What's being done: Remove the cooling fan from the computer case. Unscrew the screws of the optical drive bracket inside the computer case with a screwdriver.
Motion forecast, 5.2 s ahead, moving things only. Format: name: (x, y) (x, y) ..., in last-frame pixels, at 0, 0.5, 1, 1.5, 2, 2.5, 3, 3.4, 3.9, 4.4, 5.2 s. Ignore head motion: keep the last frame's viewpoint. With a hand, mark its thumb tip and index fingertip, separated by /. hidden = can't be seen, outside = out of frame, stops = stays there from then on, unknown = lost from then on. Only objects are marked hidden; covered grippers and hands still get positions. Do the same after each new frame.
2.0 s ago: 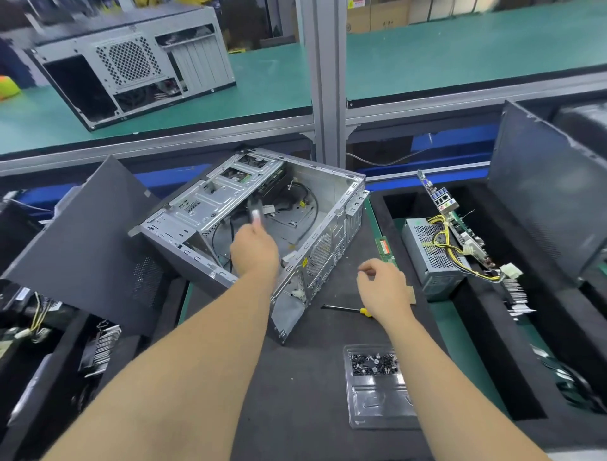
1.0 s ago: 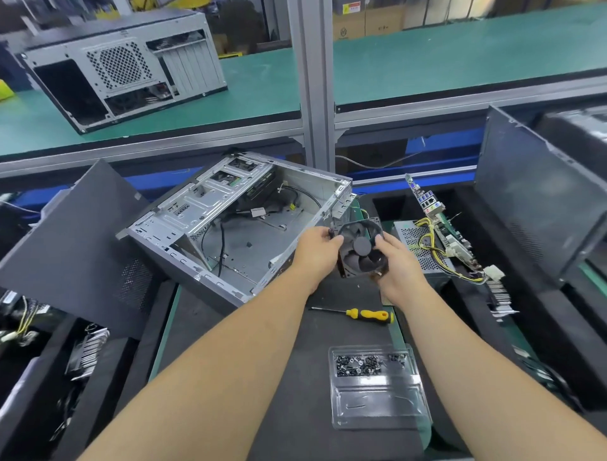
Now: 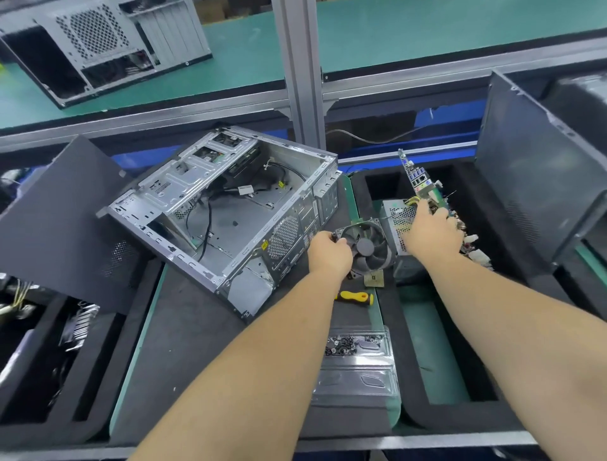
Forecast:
black cooling fan: (365, 247) (403, 231) (412, 224) (407, 227) stops
yellow-handled screwdriver: (347, 296) (347, 296) (347, 296) (347, 296) (334, 296) (341, 290) (343, 292) (343, 292) (343, 292) (343, 294) (328, 270)
clear plastic screw tray: (357, 366) (357, 366) (357, 366) (357, 366) (357, 366) (357, 366) (357, 366) (351, 366) (358, 370) (429, 344) (334, 382)
yellow and black power cable bundle: (432, 217) (431, 200) (426, 199) (433, 226) stops
left hand: (337, 241)/(339, 243) (377, 227)/(373, 231) (409, 238)/(396, 226) (329, 197)/(335, 192) (285, 301)/(290, 294) (324, 304)/(326, 300) (319, 257)/(322, 247) (291, 239)/(282, 211) (317, 296)/(312, 317) (365, 314)/(369, 303) (352, 299)/(353, 289)
right hand: (412, 236)/(426, 209) (444, 216)/(444, 206) (436, 223)/(436, 209) (368, 244)/(370, 237) (336, 301)/(336, 294) (338, 293)/(346, 289) (353, 289)/(352, 292) (339, 328)/(333, 325) (359, 326)/(355, 329) (418, 300)/(407, 299) (378, 268)/(375, 281)

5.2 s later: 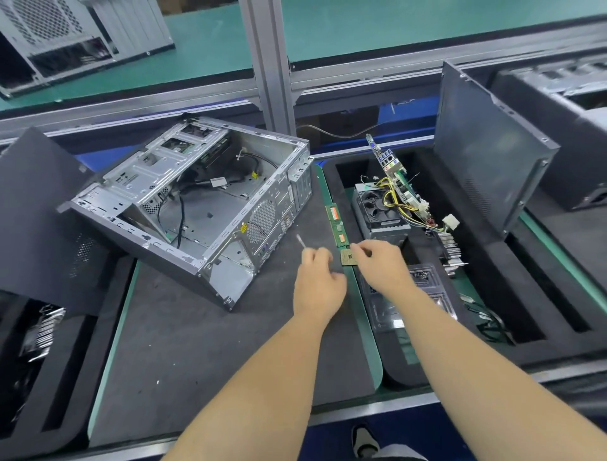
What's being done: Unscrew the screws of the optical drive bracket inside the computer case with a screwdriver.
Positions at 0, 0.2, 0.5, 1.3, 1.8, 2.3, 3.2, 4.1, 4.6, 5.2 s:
open computer case: (197, 206) (197, 206) (197, 203) (209, 209) (210, 219) (185, 235) (223, 221) (227, 225) stops
yellow-handled screwdriver: (307, 251) (341, 245) (323, 189) (278, 195) (262, 195) (261, 228) (289, 165) (294, 175) (287, 167) (250, 154)
left hand: (331, 276)/(332, 266) (346, 244)/(342, 219) (274, 200)/(258, 187) (241, 218)/(222, 234) (193, 236)/(178, 257) (244, 195)/(242, 215) (271, 257)/(249, 250) (240, 229)/(228, 228) (235, 222)/(228, 220) (232, 221)/(229, 210)
right hand: (354, 245)/(352, 258) (334, 216)/(319, 230) (307, 195)/(314, 207) (290, 200)/(287, 195) (277, 205)/(276, 209) (269, 249)/(269, 250) (298, 178)/(306, 170) (299, 184)/(311, 187) (285, 182)/(298, 180) (236, 122)/(248, 115)

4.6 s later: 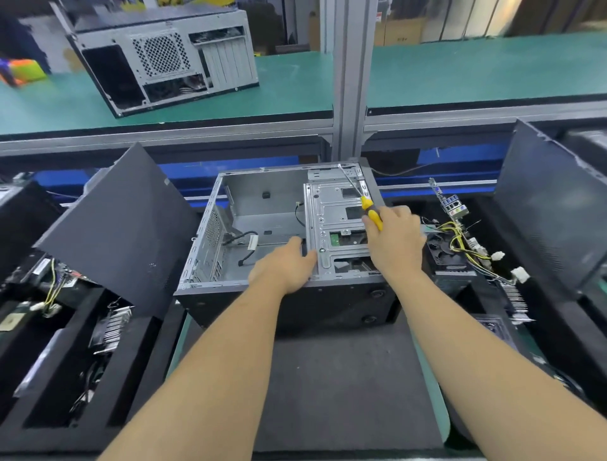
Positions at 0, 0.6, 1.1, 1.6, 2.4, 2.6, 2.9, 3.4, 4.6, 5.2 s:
yellow-handled screwdriver: (366, 203) (343, 189) (331, 197) (318, 198) (318, 202) (322, 203) (333, 197) (325, 197) (327, 197) (320, 202)
left hand: (311, 249)/(299, 245) (308, 248)/(303, 236) (310, 249)/(306, 239) (310, 248)/(304, 237) (311, 250)/(312, 242) (311, 249)/(311, 238) (311, 249)/(311, 240) (311, 250)/(309, 242) (310, 250)/(312, 248) (312, 249)/(314, 247)
right hand: (367, 217)/(376, 216) (340, 161)/(352, 156) (324, 178)/(335, 173) (299, 162)/(316, 173) (308, 168)/(323, 178) (307, 176)/(326, 183) (329, 174)/(328, 177) (333, 169)/(326, 169) (318, 166)/(324, 165) (314, 183)/(320, 184)

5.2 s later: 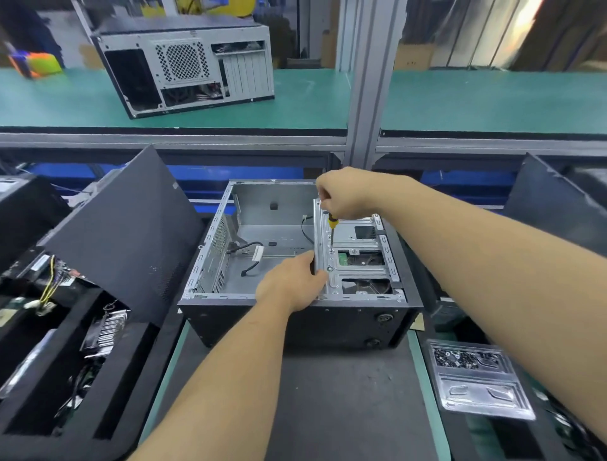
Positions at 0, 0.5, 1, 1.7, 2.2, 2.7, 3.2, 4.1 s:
right hand: (329, 202)/(334, 203) (340, 192)/(351, 200) (330, 204)/(331, 196) (338, 188)/(345, 192) (348, 206)/(334, 203) (342, 196)/(335, 196) (334, 191)/(334, 193) (321, 191)/(329, 196)

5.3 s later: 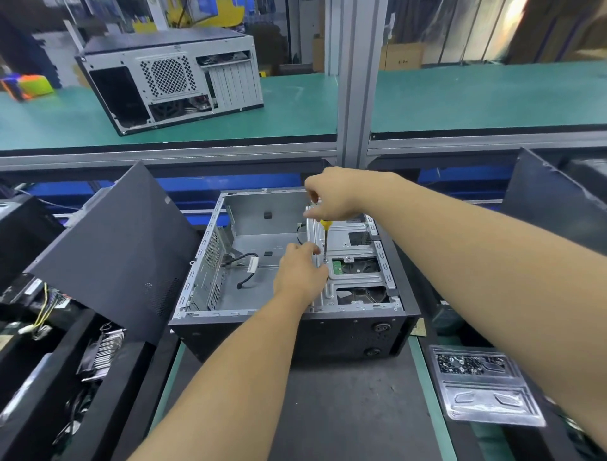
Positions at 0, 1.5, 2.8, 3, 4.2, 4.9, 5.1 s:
yellow-handled screwdriver: (326, 225) (354, 218) (347, 224) (345, 226) (354, 225) (357, 225) (359, 223)
left hand: (322, 264)/(319, 250) (274, 250)/(279, 250) (312, 270)/(304, 285) stops
right hand: (309, 210)/(317, 204) (349, 189)/(355, 190) (328, 197)/(339, 198) (323, 204)/(334, 204) (344, 195)/(352, 200) (350, 193)/(357, 199) (350, 190)/(358, 197)

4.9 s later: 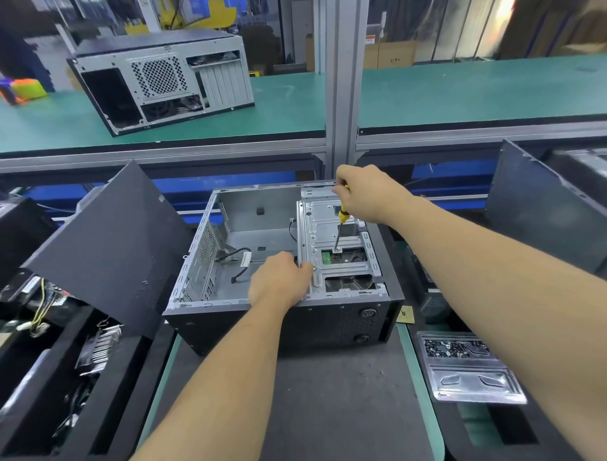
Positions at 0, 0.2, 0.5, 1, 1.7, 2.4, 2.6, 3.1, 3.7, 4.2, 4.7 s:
right hand: (335, 185)/(342, 191) (336, 182)/(344, 188) (337, 184)/(345, 190) (333, 190)/(336, 185) (332, 183)/(341, 192) (334, 193)/(351, 198) (351, 189)/(357, 195) (328, 178)/(342, 189) (332, 186)/(344, 193) (329, 184)/(350, 194) (325, 203)/(333, 193)

